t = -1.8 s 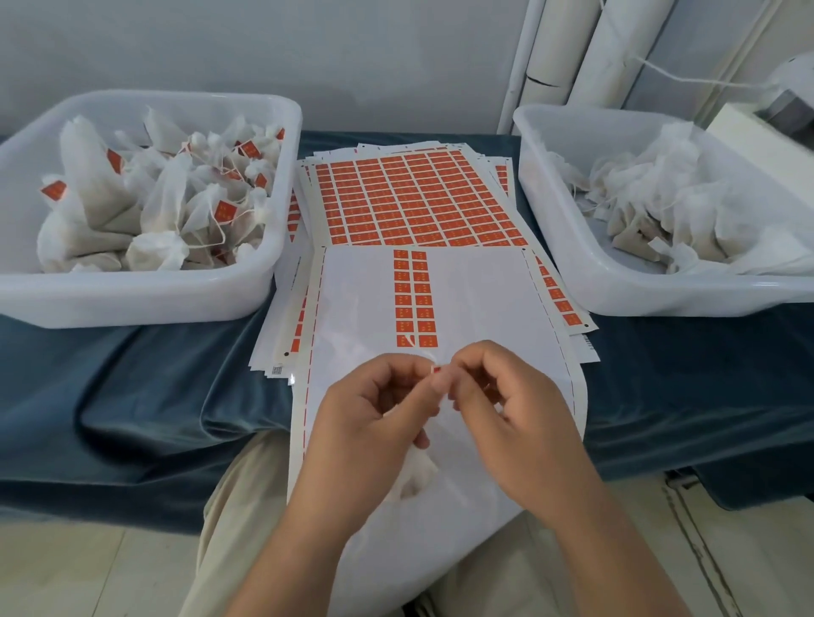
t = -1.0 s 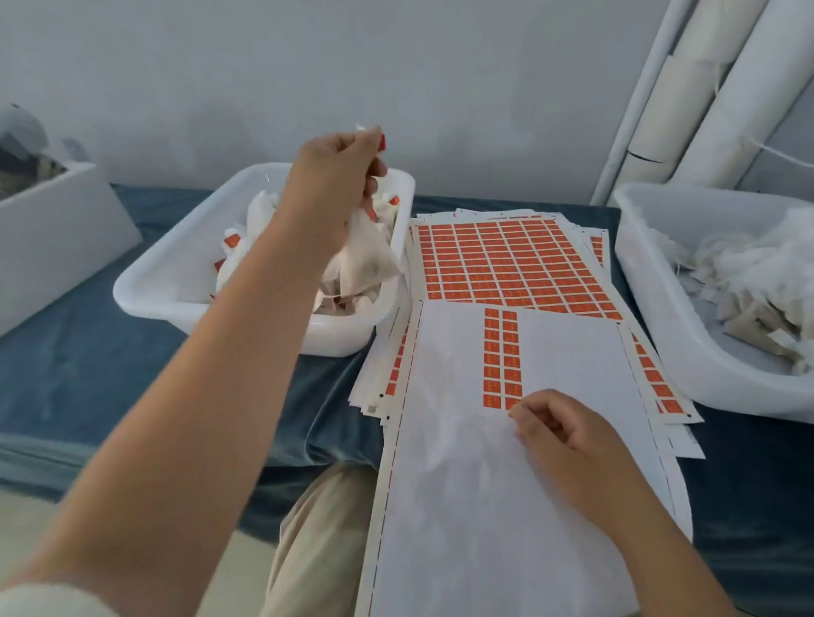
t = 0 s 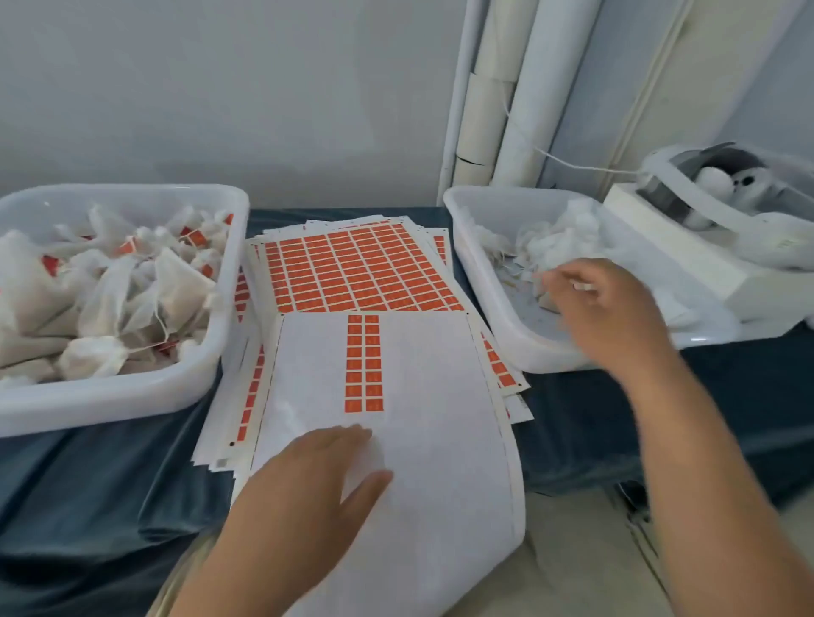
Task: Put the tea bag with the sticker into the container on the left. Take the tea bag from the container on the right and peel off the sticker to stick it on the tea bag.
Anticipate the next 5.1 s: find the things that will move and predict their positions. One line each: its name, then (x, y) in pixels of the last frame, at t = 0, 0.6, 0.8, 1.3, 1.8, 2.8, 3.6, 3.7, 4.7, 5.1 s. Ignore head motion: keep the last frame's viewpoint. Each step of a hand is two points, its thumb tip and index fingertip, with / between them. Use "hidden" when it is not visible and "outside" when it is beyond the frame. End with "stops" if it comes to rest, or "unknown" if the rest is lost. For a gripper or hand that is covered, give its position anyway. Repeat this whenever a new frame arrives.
white tea bag with string: hidden (591, 281) (584, 276) (558, 263) (391, 391) (341, 470) (428, 419) hidden hidden hidden
white sheet with two columns of orange stickers: (388, 452) (388, 452) (388, 452) (388, 452) (388, 452) (388, 452) (388, 452) (388, 452) (387, 425) (384, 420)
small orange sticker: (364, 406) (364, 406) (364, 406) (364, 406) (364, 406) (364, 406) (364, 406) (364, 406) (366, 381) (364, 376)
left hand: (389, 462)/(369, 413) (392, 443)/(379, 437) (396, 444)/(379, 434) (397, 436)/(376, 396) (411, 354)/(417, 381) (367, 432)/(374, 477) (322, 395)/(281, 369) (322, 385)/(275, 360) (315, 360)/(320, 349) (312, 355)/(311, 339)
right hand: (546, 272)/(541, 282) (623, 273)/(614, 257) (623, 253)/(613, 236) (585, 249)/(577, 227) (412, 351)/(396, 336) (464, 388)/(502, 425) (400, 325)/(394, 350) (362, 346)/(360, 368) (362, 370)/(373, 393) (349, 366)/(368, 389)

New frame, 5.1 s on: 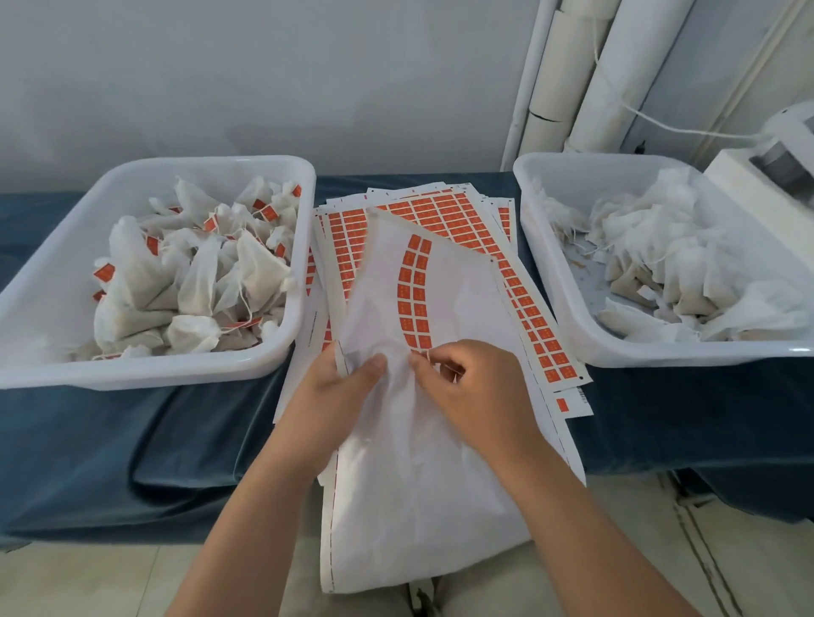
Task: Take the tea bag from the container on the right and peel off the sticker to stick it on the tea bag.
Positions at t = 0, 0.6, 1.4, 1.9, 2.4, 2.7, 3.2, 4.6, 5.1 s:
white tea bag with string: hidden hidden (476, 442) (476, 444) (430, 447) (445, 459) (435, 468) (451, 461) (446, 470)
small orange sticker: (422, 356) (422, 363) (451, 345) (414, 318) (463, 385) (470, 395) (473, 405) (441, 382) (432, 382)
left hand: (379, 344)/(378, 326) (380, 357)/(379, 337) (432, 328)/(446, 358) (405, 313)/(414, 324) (446, 375)/(471, 382) (448, 380)/(463, 395) (451, 391)/(465, 413) (427, 372)/(443, 386) (415, 387)/(437, 404)
right hand: (413, 356)/(429, 377) (427, 363)/(437, 388) (473, 342)/(466, 376) (462, 353)/(462, 374) (469, 360)/(486, 396) (477, 349)/(514, 379) (471, 350)/(496, 379) (434, 391)/(431, 424) (433, 397)/(435, 430)

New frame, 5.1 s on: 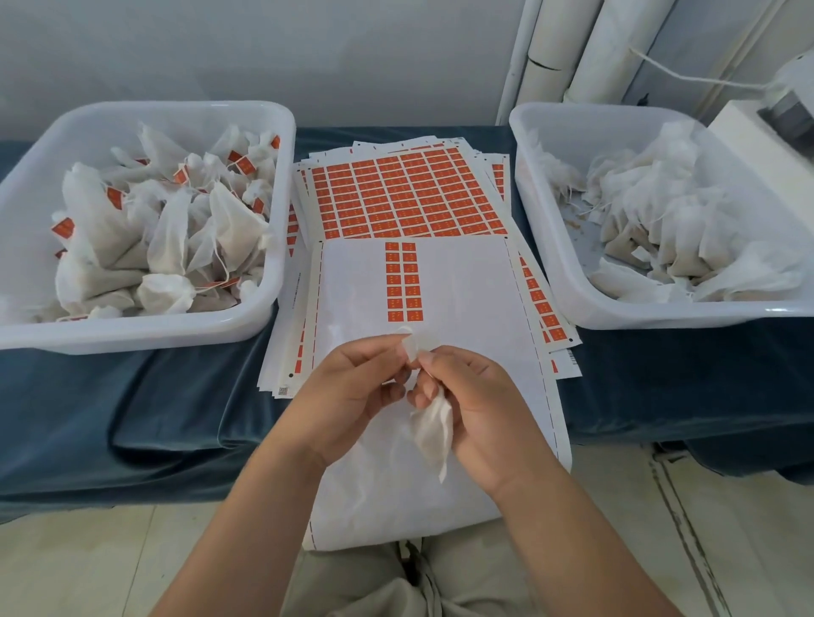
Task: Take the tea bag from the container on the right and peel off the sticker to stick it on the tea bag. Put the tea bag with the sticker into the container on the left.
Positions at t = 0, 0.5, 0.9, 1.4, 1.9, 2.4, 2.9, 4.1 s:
white tea bag with string: (434, 430) (439, 434) (426, 424) (413, 416) (278, 349) (190, 243) (195, 218) (195, 218)
white tea bag with string: (626, 282) (626, 282) (626, 282) (626, 282) (626, 282) (626, 282) (616, 282) (432, 357)
small orange sticker: (420, 343) (418, 353) (418, 346) (428, 344) (309, 214) hidden hidden hidden
left hand: (402, 348)/(424, 365) (413, 341)/(423, 359) (410, 335)/(424, 355) (412, 332)/(436, 349) (293, 186)/(309, 229) (183, 150)/(181, 177) (175, 98)/(143, 81) (451, 322)/(467, 327)
right hand: (421, 357)/(423, 391) (414, 356)/(414, 400) (422, 351)/(403, 373) (436, 338)/(429, 355) (444, 347)/(417, 360) (484, 332)/(461, 347) (616, 263)/(613, 281) (457, 324)/(462, 338)

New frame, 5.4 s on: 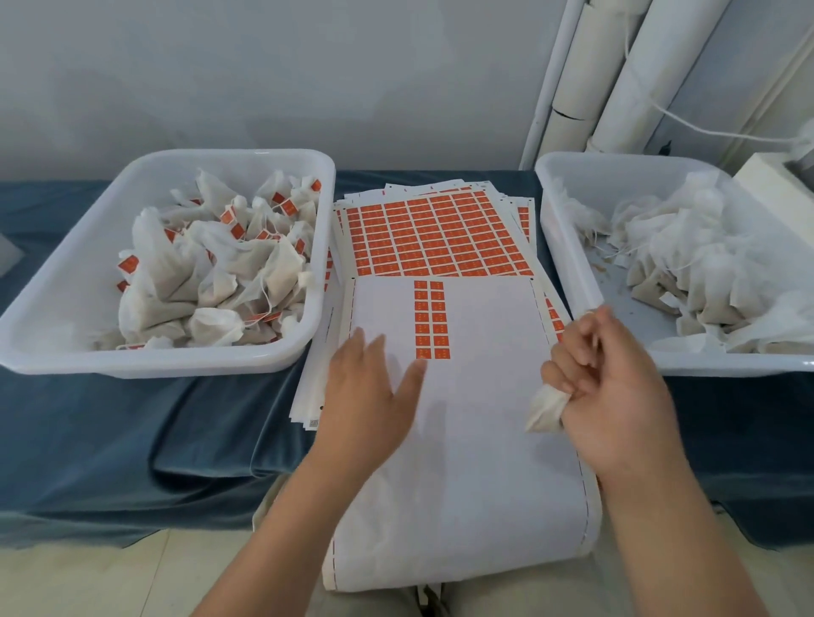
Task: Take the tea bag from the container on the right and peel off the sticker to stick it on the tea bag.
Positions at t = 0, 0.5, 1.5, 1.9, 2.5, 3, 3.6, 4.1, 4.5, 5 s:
white tea bag with string: (548, 407) hidden hidden hidden hidden (528, 420) (503, 436) (485, 422) (495, 425) (486, 422)
white sheet with two columns of orange stickers: (455, 420) (463, 427) (477, 426) (475, 431) (467, 431) (477, 448) stops
small orange sticker: (432, 354) (432, 354) (447, 370) (447, 372) (455, 362) (504, 336) (449, 326) (465, 346) (483, 357) (489, 360)
left hand: (423, 357)/(387, 331) (398, 339)/(379, 341) (402, 321)/(407, 325) (394, 322)/(401, 326) (377, 326)/(386, 328) (429, 340)/(409, 317) (440, 320)/(446, 328) (465, 337)/(473, 344) (488, 356)/(501, 360) (495, 357)/(513, 360)
right hand: (589, 313)/(588, 345) (451, 340)/(444, 349) (438, 372)/(440, 381) (449, 374)/(445, 387) (465, 365)/(460, 378) (527, 342)/(512, 346) (505, 351)/(483, 335) (507, 349)/(507, 302) (494, 341)/(497, 296) (496, 335)/(499, 293)

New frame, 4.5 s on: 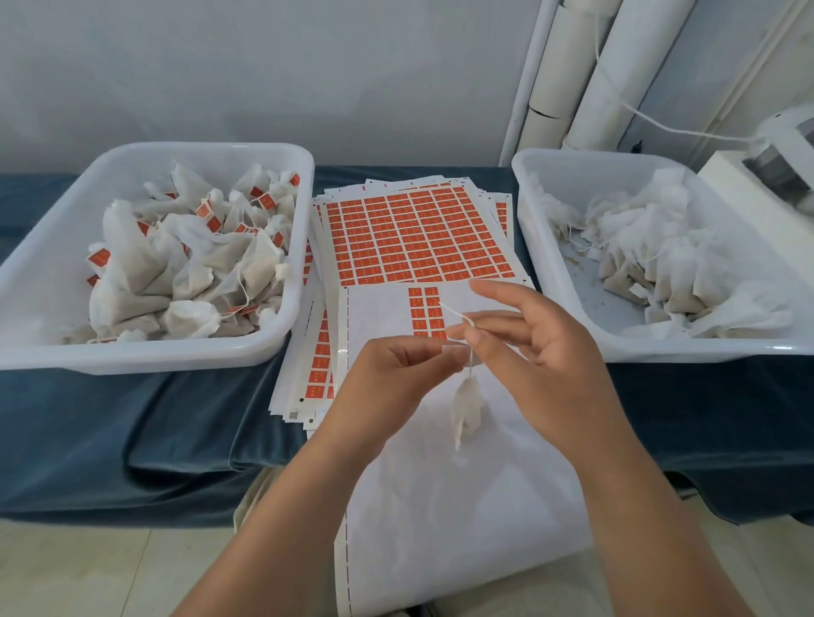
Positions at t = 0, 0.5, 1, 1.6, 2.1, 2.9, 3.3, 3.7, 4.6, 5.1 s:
white tea bag with string: (467, 407) (459, 405) (445, 418) (434, 427) (432, 439) (423, 451) (418, 446) (412, 419) (393, 395) (186, 250)
small orange sticker: (457, 343) (461, 346) (464, 362) (455, 363) (447, 374) (448, 395) (453, 396) (447, 361) (409, 311) (330, 266)
left hand: (462, 343)/(475, 347) (469, 343)/(486, 347) (473, 358)/(485, 369) (425, 344)/(451, 363) (429, 363)/(448, 361) (456, 390)/(457, 401) (459, 393)/(459, 393) (438, 358)/(443, 355) (397, 302)/(412, 323) (222, 163)/(235, 177)
right hand: (467, 327)/(470, 283) (469, 322)/(472, 281) (468, 326)/(465, 294) (485, 327)/(480, 305) (483, 335)/(471, 312) (466, 338)/(451, 321) (467, 335)/(454, 316) (436, 361)/(448, 399) (478, 342)/(445, 382) (453, 364)/(443, 384)

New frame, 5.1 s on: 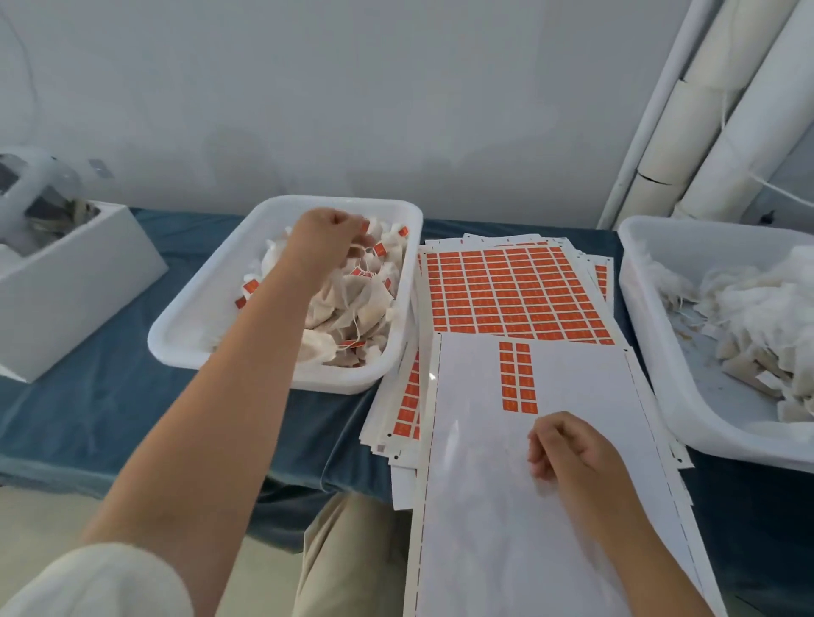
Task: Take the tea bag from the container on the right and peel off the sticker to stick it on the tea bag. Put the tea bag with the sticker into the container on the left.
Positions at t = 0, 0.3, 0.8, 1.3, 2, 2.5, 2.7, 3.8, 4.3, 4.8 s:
white tea bag with string: (326, 290) (342, 274) stops
white tea bag with string: (782, 430) (782, 430) (782, 430) (793, 425) (602, 442) (548, 432) (542, 437) (557, 478) (611, 500) hidden
white sheet with two columns of orange stickers: (547, 486) (547, 486) (547, 486) (547, 486) (547, 486) (547, 486) (547, 486) (547, 486) (547, 486) (567, 458)
small orange sticker: (440, 317) (405, 291) (356, 256) stops
left hand: (357, 220)/(365, 231) (351, 199)/(349, 201) (544, 407)/(529, 436) (539, 419)/(525, 436) (645, 470)/(627, 368) (528, 400)/(556, 418) (522, 397)/(545, 424) (574, 435)/(585, 469) (513, 411)/(483, 405) (496, 398)/(501, 393)
right hand: (546, 427)/(532, 446) (550, 418)/(535, 441) (567, 409)/(556, 428) (781, 428)/outside (611, 412)/(607, 424) (574, 424)/(573, 400) (571, 448)/(557, 427) (627, 420)/(620, 454) (606, 404)/(581, 422) (501, 386)/(511, 388)

